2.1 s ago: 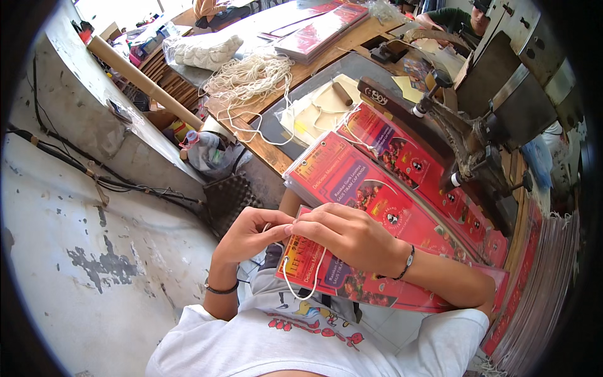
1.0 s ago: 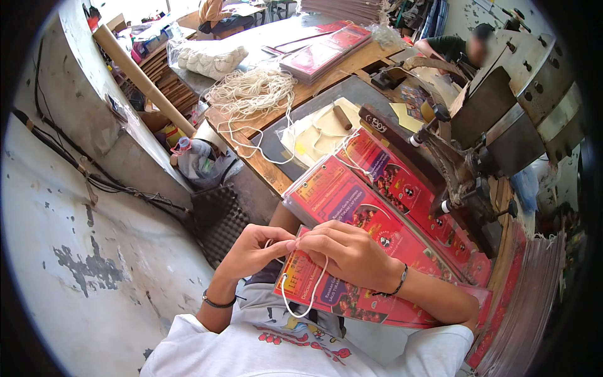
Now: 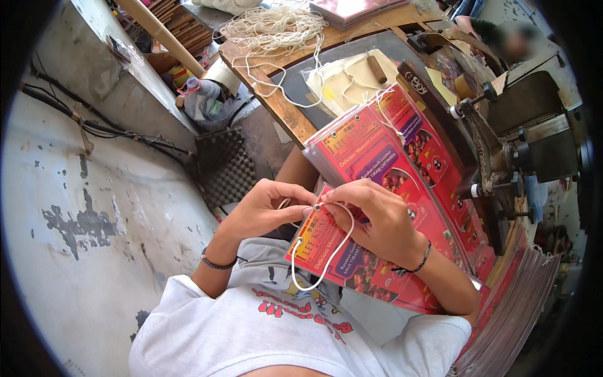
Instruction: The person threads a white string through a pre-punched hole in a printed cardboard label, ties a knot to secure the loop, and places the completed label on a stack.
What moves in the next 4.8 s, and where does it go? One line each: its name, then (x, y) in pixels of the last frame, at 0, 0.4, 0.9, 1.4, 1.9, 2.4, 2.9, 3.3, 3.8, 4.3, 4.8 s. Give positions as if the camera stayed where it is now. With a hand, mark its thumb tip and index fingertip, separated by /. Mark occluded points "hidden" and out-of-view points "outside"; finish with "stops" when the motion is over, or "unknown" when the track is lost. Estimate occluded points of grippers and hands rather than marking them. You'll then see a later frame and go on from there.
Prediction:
red printed cardboard label: (384, 268) (385, 268) (387, 271) (389, 271) (385, 270) (396, 279) (407, 286) (410, 296) (410, 292) (411, 288) (405, 286)
white string: (317, 281) (319, 284) (306, 286) (304, 284) (309, 207) (319, 207) (321, 214) (329, 225) (331, 232) (303, 222) (306, 240)
left hand: (309, 210)/(321, 204) (309, 209)/(321, 202) (305, 206)/(314, 202) (307, 204)/(311, 202) (276, 166)/(280, 170) (309, 192)/(314, 190) (295, 220)/(303, 191) (269, 213)/(268, 184) (337, 271)/(361, 170) (342, 213)/(369, 198) (336, 218)/(345, 205)
right hand: (331, 210)/(331, 193) (332, 218)/(325, 198) (323, 225)/(308, 210) (325, 225)/(311, 208) (328, 218)/(313, 198) (324, 223)/(329, 201) (331, 232)/(340, 225) (350, 261)/(361, 258) (343, 236)/(335, 233) (342, 222)/(354, 209) (335, 226)/(343, 212)

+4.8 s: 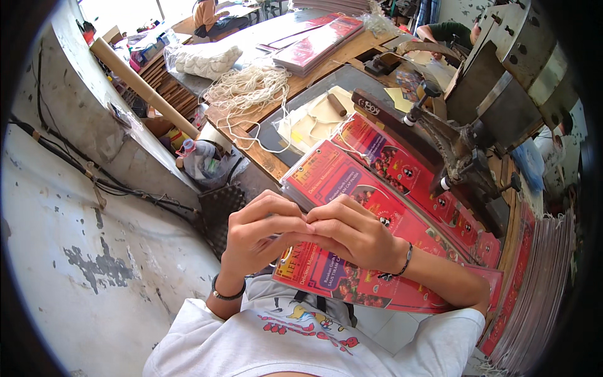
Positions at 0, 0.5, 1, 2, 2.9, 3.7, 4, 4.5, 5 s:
white string: (285, 254) (286, 251) (290, 251) (292, 247) (291, 255) (295, 240) (313, 218) (313, 217) (304, 221)
left hand: (308, 234)/(310, 221) (308, 236)/(306, 225) (304, 245)/(307, 236) (301, 232)/(306, 228) (299, 237)/(305, 195) (305, 226)/(311, 215) (305, 226)/(310, 219) (306, 233)/(309, 227) (300, 223)/(301, 212)
right hand: (309, 241)/(311, 227) (307, 242)/(310, 230) (304, 251)/(317, 243) (308, 242)/(312, 232) (319, 245)/(306, 234) (332, 225)/(325, 213) (342, 212)/(336, 199) (325, 214)/(326, 196) (318, 220)/(317, 209)

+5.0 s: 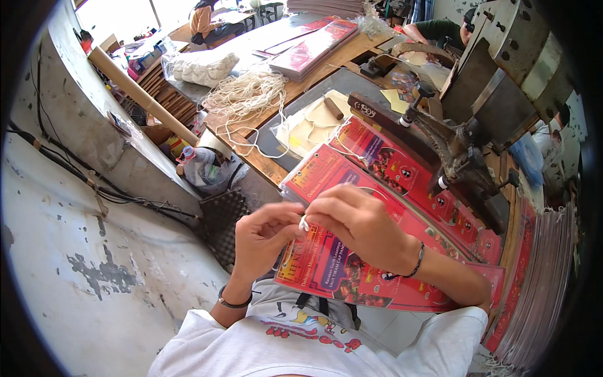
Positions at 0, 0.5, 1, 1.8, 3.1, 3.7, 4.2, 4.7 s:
white string: (303, 224) (306, 219) (299, 217) (300, 237) (309, 210) (308, 213) (311, 213) (304, 215)
left hand: (299, 226)/(300, 215) (299, 222)/(303, 205) (301, 230)/(303, 217) (305, 223)/(313, 209) (302, 212)/(306, 207) (298, 222)/(305, 216) (303, 224)/(309, 213) (302, 221)/(305, 207)
right hand: (317, 223)/(314, 212) (316, 224)/(311, 213) (318, 217)/(317, 207) (326, 224)/(320, 214) (326, 216)/(322, 204) (333, 202)/(331, 191) (329, 198)/(333, 190) (316, 216)/(314, 209)

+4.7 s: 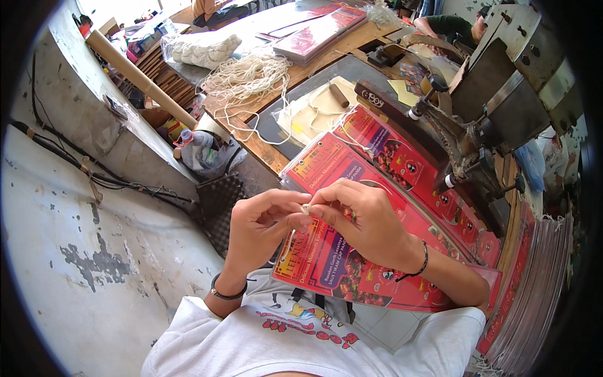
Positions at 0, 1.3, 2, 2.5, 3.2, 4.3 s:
white string: (306, 208) (297, 203) (291, 216) (298, 230) (301, 202) (304, 205)
left hand: (304, 214)/(308, 200) (302, 201)/(296, 196) (294, 205)/(300, 192) (302, 211)/(311, 201) (304, 209)/(309, 195) (306, 214)/(307, 196)

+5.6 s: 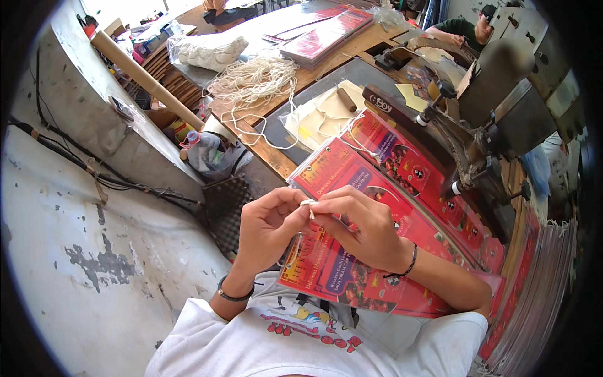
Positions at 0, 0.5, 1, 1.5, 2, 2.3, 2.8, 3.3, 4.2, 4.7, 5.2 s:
white string: (308, 206) (311, 213) (311, 214) (308, 212) (309, 212) (309, 213) (306, 221) (316, 206) (307, 215) (296, 231) (297, 231)
left hand: (305, 205)/(307, 199) (310, 209)/(315, 206) (309, 215)/(316, 209) (307, 216)/(315, 209) (308, 213)/(314, 205) (306, 209)/(314, 203) (311, 215)/(310, 205) (318, 217)/(318, 206) (306, 207)/(304, 201) (275, 196)/(276, 192) (306, 287)/(316, 238)
right hand: (319, 222)/(317, 206) (323, 220)/(320, 207) (323, 221)/(320, 210) (319, 220)/(312, 200) (325, 220)/(317, 206) (328, 221)/(317, 210) (321, 211)/(318, 198) (325, 209)/(329, 197) (308, 222)/(310, 201) (307, 231)/(308, 222) (320, 229)/(320, 221)

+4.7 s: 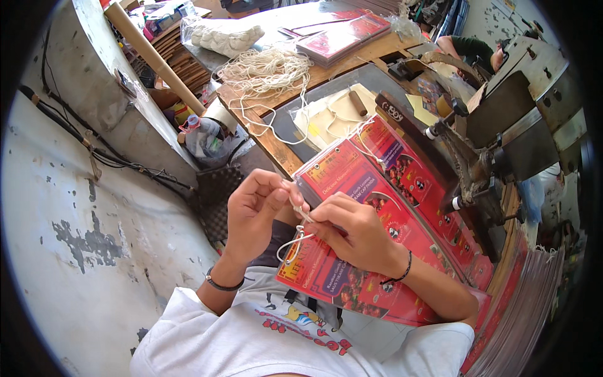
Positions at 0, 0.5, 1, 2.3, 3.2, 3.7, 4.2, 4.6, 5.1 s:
red printed cardboard label: (386, 286) (381, 286) (394, 283) (430, 198) (439, 199) (432, 201) (423, 202) (419, 196) (420, 195)
white string: (301, 228) (299, 228) (326, 251) hidden (370, 118) hidden hidden hidden hidden
left hand: (283, 190)/(284, 187) (302, 285)/(318, 237) (303, 257)/(322, 250) (338, 126)/(364, 116) (357, 132)/(365, 116) (373, 124)/(349, 116) (363, 132)/(336, 125) (336, 99)/(347, 94) (303, 53)/(340, 88)
right hand: (310, 229)/(312, 221) (322, 228)/(324, 221) (372, 314)/(383, 253) (466, 271)/(474, 260) (479, 278)/(485, 280) (480, 275)/(483, 277) (477, 273)/(480, 276) (483, 270)/(483, 266) (507, 282)/(487, 284)

